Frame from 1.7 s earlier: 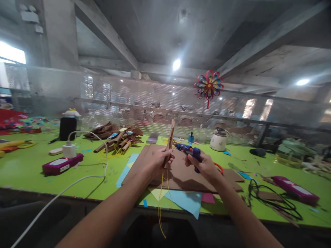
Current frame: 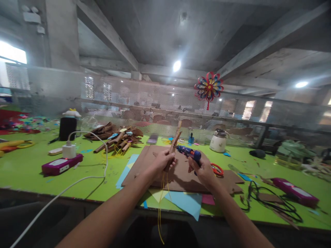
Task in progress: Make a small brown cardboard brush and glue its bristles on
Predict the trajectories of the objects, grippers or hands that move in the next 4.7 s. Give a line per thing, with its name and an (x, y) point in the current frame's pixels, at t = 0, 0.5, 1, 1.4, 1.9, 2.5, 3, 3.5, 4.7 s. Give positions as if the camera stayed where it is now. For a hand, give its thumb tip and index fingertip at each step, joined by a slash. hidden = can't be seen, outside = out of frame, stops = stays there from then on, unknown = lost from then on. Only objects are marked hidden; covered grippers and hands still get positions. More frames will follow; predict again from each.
blue hot glue gun: (190, 153) (190, 154) (191, 154) (190, 154) (193, 154) (202, 172) stops
right hand: (190, 159)/(189, 166) (190, 160)/(189, 166) (190, 160)/(190, 165) (190, 160)/(190, 165) (191, 160)/(192, 165) (194, 153)/(192, 151) (183, 147)/(181, 147) (179, 156)/(174, 151) (181, 156)/(176, 150)

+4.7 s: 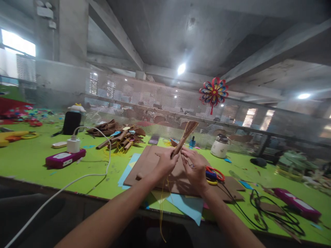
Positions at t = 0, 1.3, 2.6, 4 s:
brown cardboard brush with yellow string: (179, 145) (180, 145) (173, 143) hidden
left hand: (179, 155)/(181, 154) (178, 155)/(181, 153) (177, 154)/(174, 154) unknown
right hand: (185, 159)/(181, 152) (184, 159)/(181, 152) (179, 161)/(179, 164) (172, 170)/(167, 166)

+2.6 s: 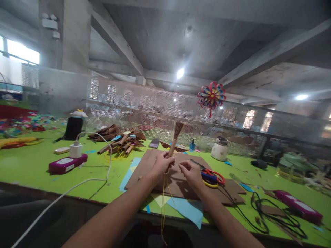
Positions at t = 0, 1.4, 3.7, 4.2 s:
brown cardboard brush with yellow string: (173, 146) hidden (149, 159) (149, 159)
large brown cardboard sheet: (175, 179) (175, 179) (175, 179) (185, 174)
right hand: (179, 164)/(180, 168) (173, 174)/(167, 169) (172, 205)/(172, 205) (170, 204)/(172, 206)

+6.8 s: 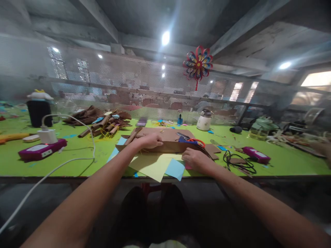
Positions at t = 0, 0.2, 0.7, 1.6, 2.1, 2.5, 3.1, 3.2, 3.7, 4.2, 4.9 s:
large brown cardboard sheet: (169, 139) (170, 143) (162, 148) stops
small pale yellow paper piece: hidden (192, 158) (170, 128) (166, 133) (162, 134) (159, 133) (161, 133) stops
left hand: (163, 144)/(160, 148) (164, 157)/(166, 156) (164, 130)/(163, 133) (160, 129)/(162, 133) (163, 134)/(163, 136) (160, 133)/(161, 130) (163, 134)/(163, 132) (163, 134)/(165, 131) (163, 132)/(168, 131) (166, 132)/(167, 134) (164, 131)/(165, 134)
right hand: (185, 161)/(185, 164) (197, 157)/(193, 158) (174, 128)/(177, 132) (169, 131)/(169, 131) (173, 127)/(173, 130) unknown

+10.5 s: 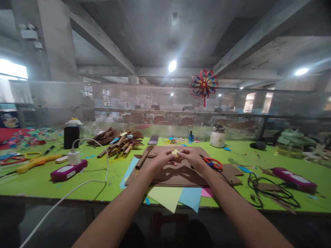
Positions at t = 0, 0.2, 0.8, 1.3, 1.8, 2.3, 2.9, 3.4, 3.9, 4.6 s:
left hand: (178, 155)/(180, 157) (180, 155)/(182, 158) (180, 158)/(181, 159) (180, 160)/(181, 159) (180, 156)/(180, 159) (179, 155)/(178, 158) (179, 155)/(179, 158) (176, 152)/(178, 156) (174, 150)/(174, 152) (172, 148)/(177, 150)
right hand: (179, 154)/(179, 157) (178, 153)/(180, 155) (178, 154)/(180, 155) (177, 153)/(178, 153) (177, 153)/(181, 160) (177, 153)/(180, 158) (177, 153)/(179, 158) (178, 153)/(177, 153) (180, 155)/(179, 154) (179, 154)/(177, 149)

